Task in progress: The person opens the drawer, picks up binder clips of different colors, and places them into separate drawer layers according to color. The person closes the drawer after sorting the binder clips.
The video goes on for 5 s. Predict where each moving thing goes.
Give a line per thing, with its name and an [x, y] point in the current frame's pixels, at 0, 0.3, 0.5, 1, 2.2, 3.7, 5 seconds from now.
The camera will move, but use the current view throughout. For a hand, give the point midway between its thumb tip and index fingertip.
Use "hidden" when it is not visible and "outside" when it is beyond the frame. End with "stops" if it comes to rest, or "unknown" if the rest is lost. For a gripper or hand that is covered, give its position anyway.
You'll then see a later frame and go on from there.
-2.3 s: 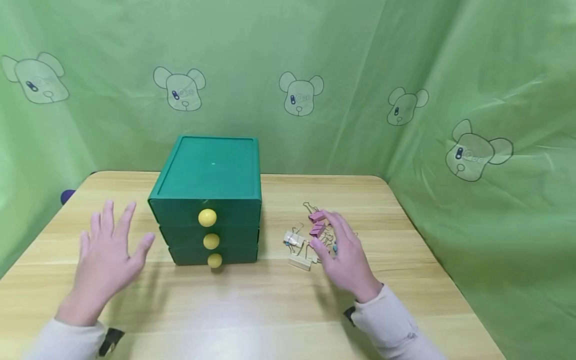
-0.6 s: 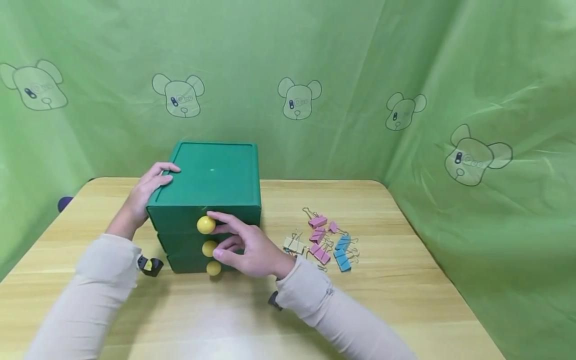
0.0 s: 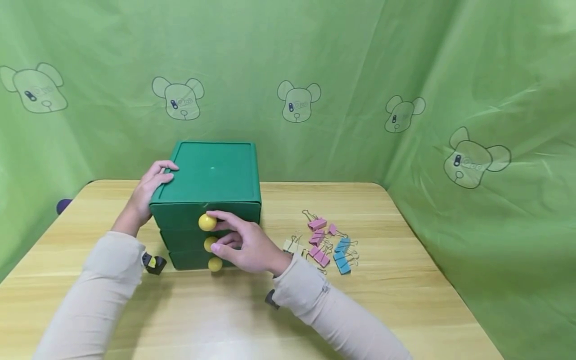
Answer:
green drawer with yellow knob: [207, 217] [206, 221] [205, 223] [202, 232] [197, 262] stops
right hand: [224, 230] [224, 234] [223, 237] [221, 248] [220, 284] [244, 291] [319, 231]

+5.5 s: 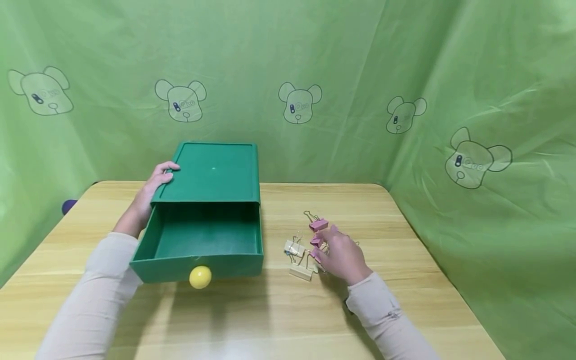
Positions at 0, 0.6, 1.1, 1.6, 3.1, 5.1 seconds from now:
large pink binder clip: hidden [317, 253] [316, 254] [315, 256] [318, 241] [307, 222]
right hand: [329, 242] [327, 250] [326, 253] [330, 258] [330, 240] [319, 221]

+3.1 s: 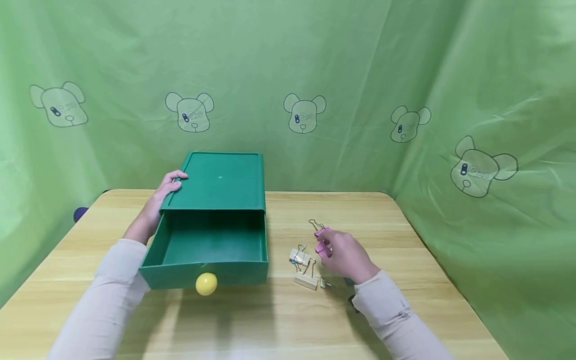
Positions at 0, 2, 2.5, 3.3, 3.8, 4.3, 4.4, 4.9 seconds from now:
large pink binder clip: [323, 249] [311, 229] [303, 222] [291, 215] [282, 212] [267, 213] [265, 213] [253, 215]
right hand: [334, 248] [323, 228] [315, 223] [303, 216] [294, 213] [282, 215] [278, 215] [266, 213]

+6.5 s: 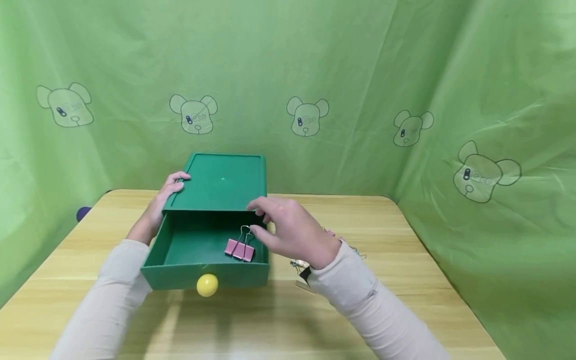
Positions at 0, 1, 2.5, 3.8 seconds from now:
right hand: [265, 219] [299, 209] [324, 219] [333, 245]

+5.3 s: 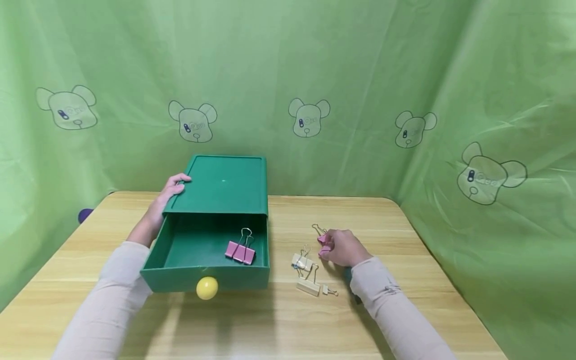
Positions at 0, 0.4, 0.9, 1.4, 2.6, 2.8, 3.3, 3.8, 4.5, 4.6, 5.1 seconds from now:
large pink binder clip: [326, 249] [326, 247] [326, 247] [324, 243] [322, 236] [321, 235] [320, 232] [317, 228] [310, 225] [308, 223] [302, 221]
right hand: [335, 248] [335, 247] [336, 245] [336, 242] [334, 234] [333, 233] [331, 231] [328, 226] [321, 224] [320, 224] [314, 222]

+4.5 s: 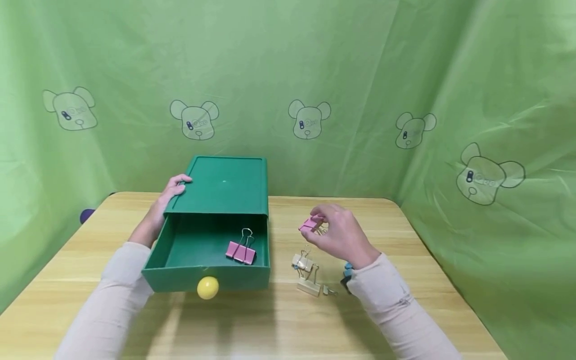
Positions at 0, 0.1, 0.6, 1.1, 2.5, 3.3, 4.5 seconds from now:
large pink binder clip: [310, 224] [308, 223] [302, 221] [296, 220] [275, 219] [263, 226] [240, 233]
right hand: [320, 223] [319, 223] [313, 221] [307, 221] [287, 221] [275, 227] [257, 237]

